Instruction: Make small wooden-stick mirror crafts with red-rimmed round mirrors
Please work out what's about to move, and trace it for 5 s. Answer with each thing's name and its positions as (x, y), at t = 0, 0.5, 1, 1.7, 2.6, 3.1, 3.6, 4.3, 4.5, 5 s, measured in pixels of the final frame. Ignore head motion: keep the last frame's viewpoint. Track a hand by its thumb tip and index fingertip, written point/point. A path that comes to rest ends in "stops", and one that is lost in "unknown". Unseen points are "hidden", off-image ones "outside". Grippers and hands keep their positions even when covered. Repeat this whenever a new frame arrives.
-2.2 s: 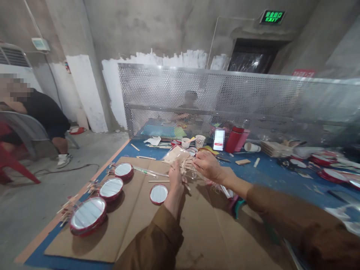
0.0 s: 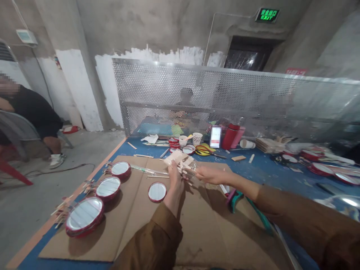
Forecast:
clear plastic bag of wooden sticks: (179, 160) (175, 158) (176, 158) (179, 159) (180, 155) (185, 160) (192, 158) (194, 160) (190, 160) (188, 159)
wooden stick frame: (185, 178) (183, 178) (183, 178) (184, 180) (183, 181) (183, 183) (184, 182) (186, 187) stops
left hand: (173, 157)/(178, 164) (171, 158)/(175, 164) (170, 158)/(176, 163) (175, 157)/(181, 164) (184, 158)/(182, 166) (179, 156)/(179, 166) (185, 160)/(181, 166) (188, 159)/(186, 167) (184, 158)/(184, 165) (184, 159)/(183, 166)
right hand: (197, 176)/(201, 182) (212, 166)/(217, 169) (205, 157)/(205, 155) (190, 166)/(191, 168) (189, 167)/(190, 167) (190, 163)/(192, 165) (198, 159)/(203, 160) (200, 157)/(206, 157) (196, 160)/(202, 159) (195, 152)/(198, 155)

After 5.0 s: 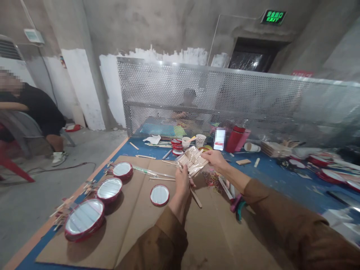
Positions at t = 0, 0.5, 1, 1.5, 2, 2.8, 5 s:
clear plastic bag of wooden sticks: (192, 161) (191, 161) (196, 162) (192, 160) (198, 156) (196, 154) (198, 141)
left hand: (188, 161)/(186, 168) (187, 161)/(186, 166) (191, 163)/(189, 169) (186, 160)/(184, 167) (189, 161)/(186, 167) (186, 157)/(189, 160) (186, 161)/(184, 163)
right hand: (199, 154)/(202, 158) (197, 154)/(201, 160) (202, 152)/(205, 159) (200, 148)/(202, 157) (209, 142)/(209, 152) (201, 136)/(203, 144) (189, 148)/(189, 147)

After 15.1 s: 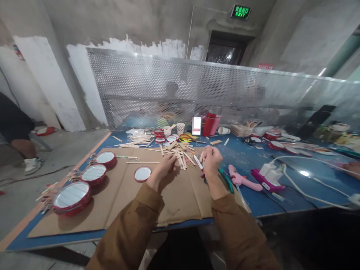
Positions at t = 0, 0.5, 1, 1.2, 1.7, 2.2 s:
wooden stick frame: (175, 163) (177, 167) stops
white glue tube with red end: (198, 162) (197, 160) (190, 156) (190, 153) (194, 159) hidden
left hand: (179, 155)/(177, 161) (184, 163)/(178, 167) (183, 166)/(180, 170) (182, 164)/(180, 166) stops
right hand: (207, 145)/(204, 150) (197, 160)/(200, 159) (191, 151)/(189, 149) (190, 154)/(191, 148) (192, 151)/(186, 154) unknown

